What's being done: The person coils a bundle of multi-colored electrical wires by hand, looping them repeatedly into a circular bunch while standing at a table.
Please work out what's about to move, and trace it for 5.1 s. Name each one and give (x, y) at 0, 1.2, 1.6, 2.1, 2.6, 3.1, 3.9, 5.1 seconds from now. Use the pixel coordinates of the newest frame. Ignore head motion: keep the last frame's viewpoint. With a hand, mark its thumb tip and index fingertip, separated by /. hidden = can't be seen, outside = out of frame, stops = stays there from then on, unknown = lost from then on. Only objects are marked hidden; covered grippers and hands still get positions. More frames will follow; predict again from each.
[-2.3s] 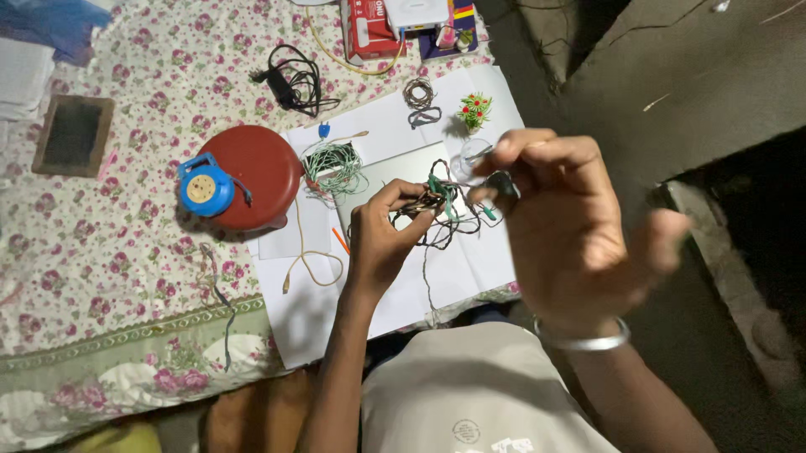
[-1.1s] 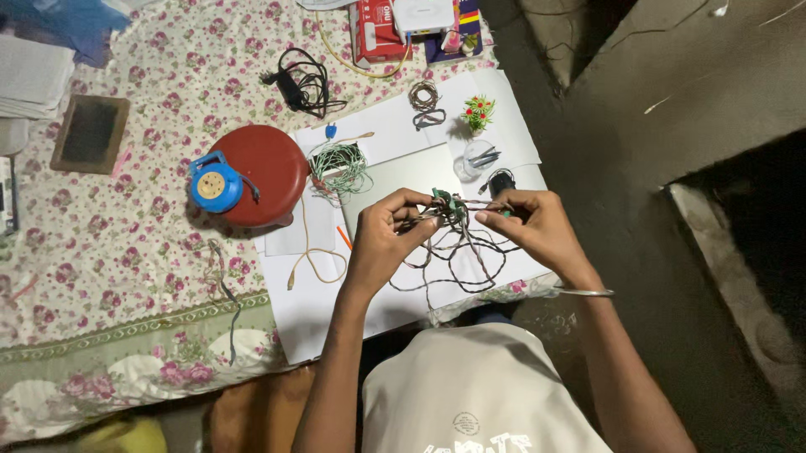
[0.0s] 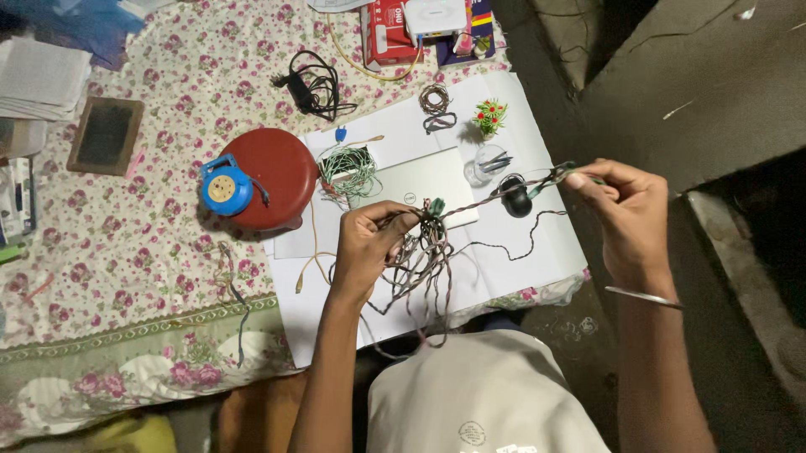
twisted multi-colored wire bundle: (426, 252) (397, 247) (392, 236) (434, 235) (426, 228) (443, 237) stops
left hand: (410, 215)/(417, 215) (366, 213)/(368, 215) (329, 192)/(333, 204) (374, 180)/(379, 186) (347, 182)/(351, 191) (386, 185)/(390, 185) (397, 198)/(401, 207) (420, 203)/(413, 199)
right hand: (570, 183)/(569, 180) (800, 167)/(759, 192) (726, 165)/(653, 200) (530, 196)/(508, 216) (660, 156)/(619, 184) (517, 245)/(495, 207) (544, 188)/(550, 198) (477, 245)/(476, 257)

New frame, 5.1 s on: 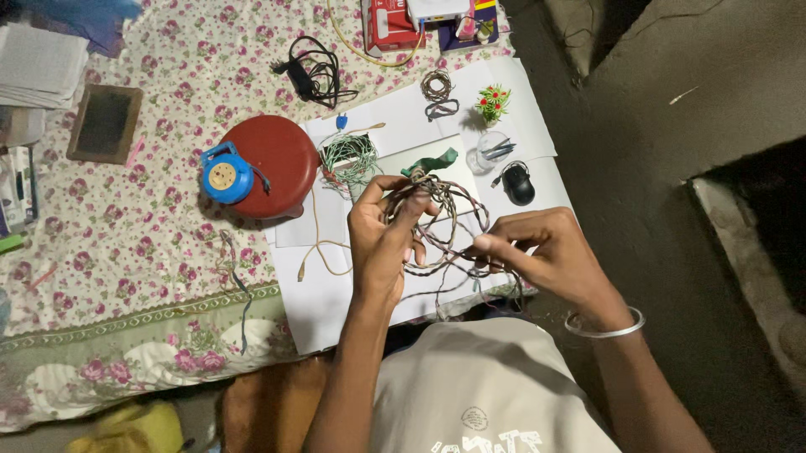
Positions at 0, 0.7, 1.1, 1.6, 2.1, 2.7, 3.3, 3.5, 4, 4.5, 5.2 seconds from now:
twisted multi-colored wire bundle: (443, 224) (469, 241) (471, 239) (468, 226) (420, 186) (389, 186) (423, 218) (420, 214) (437, 211) (436, 208) (367, 211)
left hand: (424, 192)/(417, 188) (455, 203)/(454, 209) (454, 204)/(455, 210) (448, 193)/(449, 201) (378, 150)/(382, 156) (356, 159)/(357, 167) (368, 179)/(365, 190) (371, 180)/(367, 195) (410, 175)/(405, 184) (395, 176)/(392, 188) (304, 184)/(300, 198)
right hand: (483, 236)/(481, 248) (483, 205)/(478, 225) (494, 194)/(491, 210) (525, 169)/(516, 185) (508, 208)/(496, 211) (533, 221)/(502, 243) (775, 186)/(732, 217) (735, 178)/(684, 218) (536, 207)/(512, 213) (547, 205)/(530, 204) (798, 150)/(749, 181)

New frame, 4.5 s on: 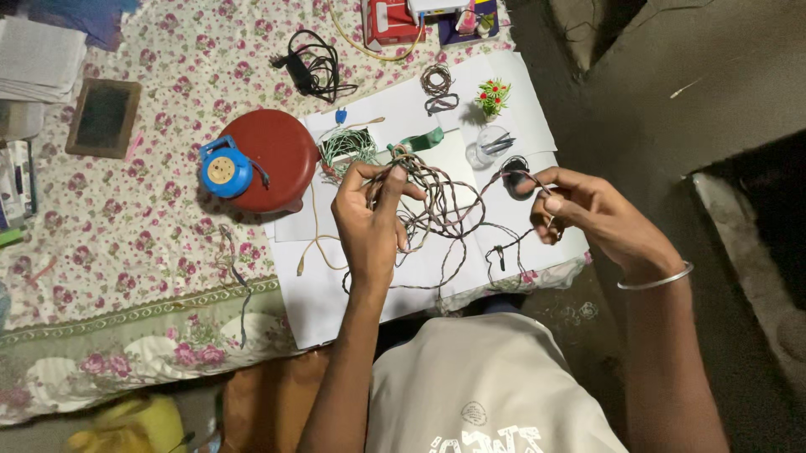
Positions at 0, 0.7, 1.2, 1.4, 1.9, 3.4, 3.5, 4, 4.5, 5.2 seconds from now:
twisted multi-colored wire bundle: (437, 201) (368, 204) (404, 201) (417, 208) (468, 224) (424, 210) (433, 212) (437, 198) (434, 203) (439, 208)
left hand: (396, 169)/(393, 181) (305, 176)/(301, 191) (326, 162)/(327, 180) (343, 162)/(342, 179) (421, 173)/(413, 190) (349, 171)/(344, 187) (364, 165)/(360, 182) (371, 156)/(367, 174) (383, 169)/(373, 184) (372, 167)/(368, 185)
right hand: (549, 199)/(531, 198) (802, 143)/(752, 174) (697, 188)/(675, 199) (629, 236)/(613, 228) (487, 267)/(464, 191) (635, 250)/(620, 242) (598, 276)/(580, 257) (512, 282)/(484, 271) (646, 185)/(631, 207) (673, 185)/(650, 202)

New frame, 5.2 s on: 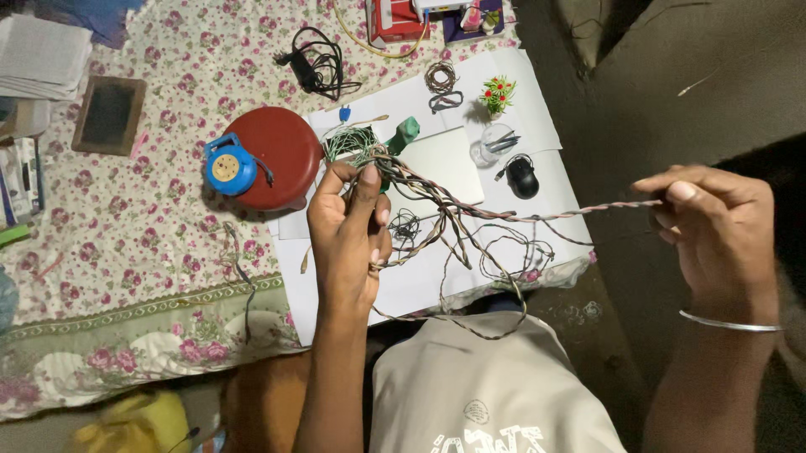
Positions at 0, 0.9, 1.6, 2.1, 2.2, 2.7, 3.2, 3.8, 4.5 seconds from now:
twisted multi-colored wire bundle: (438, 208) (468, 197) (480, 221) (463, 230) (464, 236) (484, 209) (484, 229) (482, 224) (465, 217)
left hand: (371, 167)/(367, 185) (458, 205)/(444, 168) (459, 197)/(455, 189) (432, 191)/(426, 185) (437, 203)/(430, 194) (457, 213)/(456, 205) (459, 208)/(455, 198) (448, 207)/(455, 201) (466, 218)/(453, 184)
right hand: (675, 184)/(652, 201) (500, 204)/(499, 201) (504, 200)/(504, 190) (542, 181)/(542, 176) (550, 176)/(554, 169) (554, 170)/(554, 172) (491, 204)/(497, 199) (498, 185)/(502, 197) (518, 183)/(522, 174)

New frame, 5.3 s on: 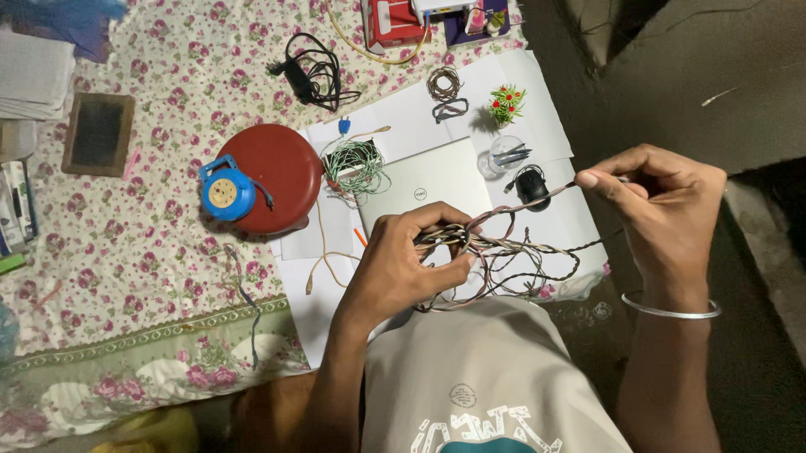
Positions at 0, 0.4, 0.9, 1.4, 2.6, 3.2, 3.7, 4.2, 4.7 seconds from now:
twisted multi-colored wire bundle: (471, 249) (479, 253) (474, 245) (476, 241) (480, 240) (482, 230) (487, 233) (486, 252) (486, 262)
left hand: (471, 264)/(471, 231) (464, 230)/(477, 237) (448, 216)/(463, 223) (440, 202)/(468, 213) (459, 200)/(448, 205) (455, 191)/(455, 198) (432, 166)/(432, 179) (445, 185)/(436, 182) (480, 201)/(463, 198)
right hand: (584, 175)/(594, 169) (599, 169)/(610, 167) (602, 167)/(614, 172) (543, 195)/(553, 191) (525, 222)/(516, 213) (546, 207)/(536, 206) (557, 202)/(547, 207) (561, 210)/(553, 214) (560, 214)/(553, 219)

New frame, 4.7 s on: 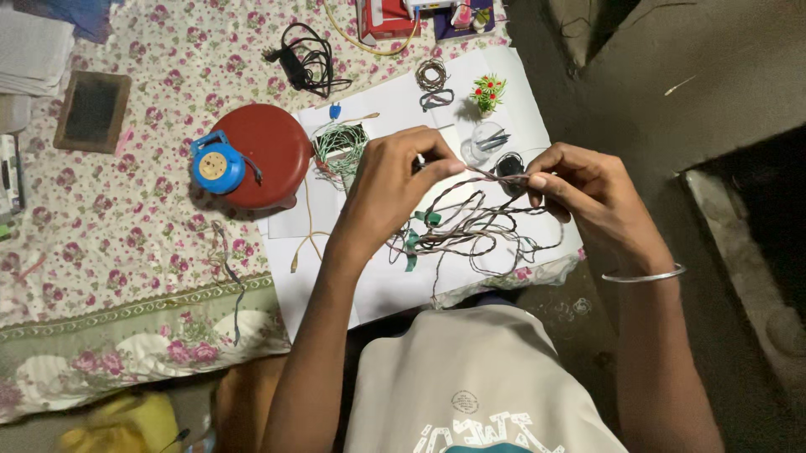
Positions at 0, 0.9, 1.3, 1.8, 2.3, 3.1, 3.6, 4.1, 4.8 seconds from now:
twisted multi-colored wire bundle: (466, 224) (480, 219) (484, 227) (475, 216) (463, 226) (467, 218) (458, 219) (466, 227) (470, 215)
left hand: (458, 162)/(444, 163) (384, 180)/(390, 147) (450, 249)/(447, 208) (379, 149)/(375, 162) (464, 175)/(454, 182) (450, 157)/(438, 168) (430, 140)/(417, 155) (459, 177)/(448, 180) (417, 139)/(414, 161)
right hand: (534, 179)/(528, 185) (546, 167)/(544, 181) (532, 165)/(530, 178) (547, 163)/(546, 181) (527, 170)/(527, 186) (521, 169)/(523, 184) (532, 162)/(527, 178) (532, 166)/(524, 181) (537, 163)/(531, 175)

